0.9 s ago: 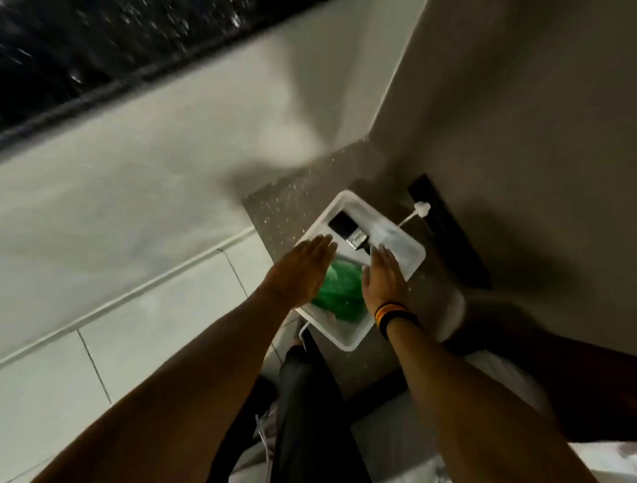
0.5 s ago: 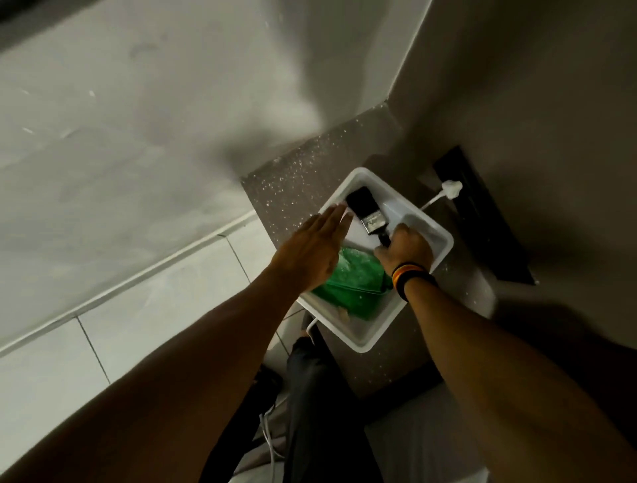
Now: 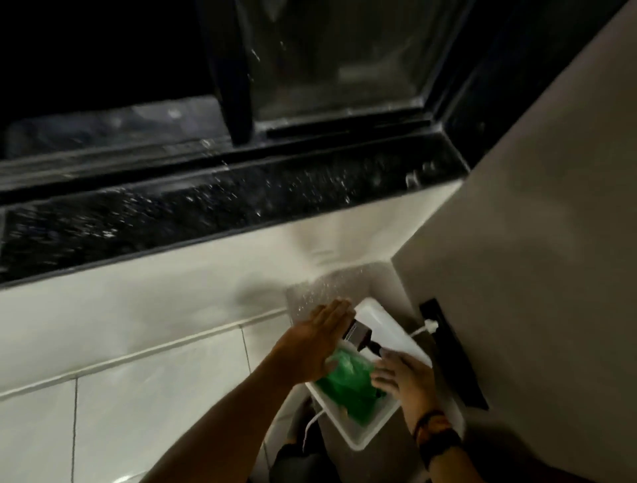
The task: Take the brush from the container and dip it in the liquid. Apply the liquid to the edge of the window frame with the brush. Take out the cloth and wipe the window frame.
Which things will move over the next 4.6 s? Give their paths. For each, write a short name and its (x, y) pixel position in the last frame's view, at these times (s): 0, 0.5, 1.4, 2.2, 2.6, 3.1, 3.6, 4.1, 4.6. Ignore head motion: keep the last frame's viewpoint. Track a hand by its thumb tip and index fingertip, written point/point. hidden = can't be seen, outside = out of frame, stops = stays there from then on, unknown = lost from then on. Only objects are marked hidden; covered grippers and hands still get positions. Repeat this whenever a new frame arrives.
black paintbrush with metal band: (356, 335) (153, 126) (65, 122) (39, 135) (163, 108) (325, 179) (399, 154) stops
green cloth: (351, 384) (351, 384) (351, 384) (351, 384) (351, 384) (351, 384) (351, 384) (349, 378) (390, 300)
left hand: (340, 356)/(350, 307) (130, 192)/(102, 139) outside/(5, 202) (11, 241)/(4, 200) outside/(5, 204) (305, 208)/(296, 172) (327, 338)/(341, 308) (326, 358)/(329, 354) (323, 291)/(344, 268)
right hand: (381, 357)/(378, 360) (159, 57)/(166, 102) outside/(32, 89) outside (140, 51)/(157, 83) (360, 170)/(353, 172) (374, 373)/(387, 347) (370, 378)/(373, 368) (434, 289)/(432, 283)

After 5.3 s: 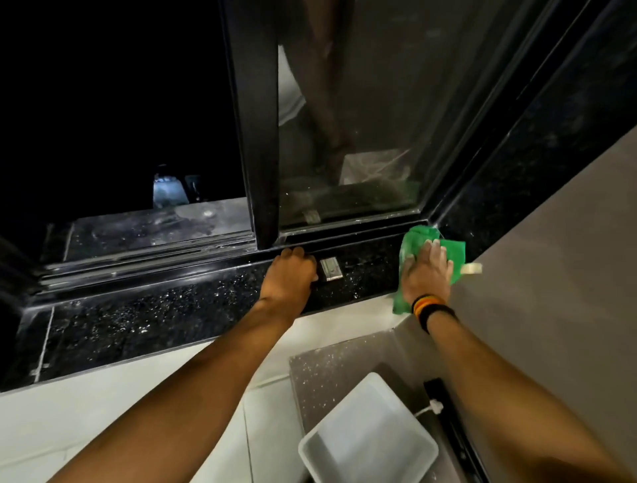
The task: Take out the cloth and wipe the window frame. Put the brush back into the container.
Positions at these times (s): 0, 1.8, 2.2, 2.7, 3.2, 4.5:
black paintbrush with metal band: (331, 268) (331, 268) (331, 268) (331, 268) (331, 268) (404, 271)
green cloth: (428, 261) (227, 302) (65, 334) (37, 403) (327, 446) outside
left hand: (311, 272)/(307, 264) (178, 363)/(214, 276) (83, 405)/(55, 313) outside/(14, 430) (298, 423)/(291, 425) (374, 276)/(375, 264)
right hand: (413, 259)/(429, 246) (227, 357)/(255, 287) (109, 377)/(72, 310) (112, 393)/(62, 381) (357, 453)/(359, 443) (438, 286)/(426, 265)

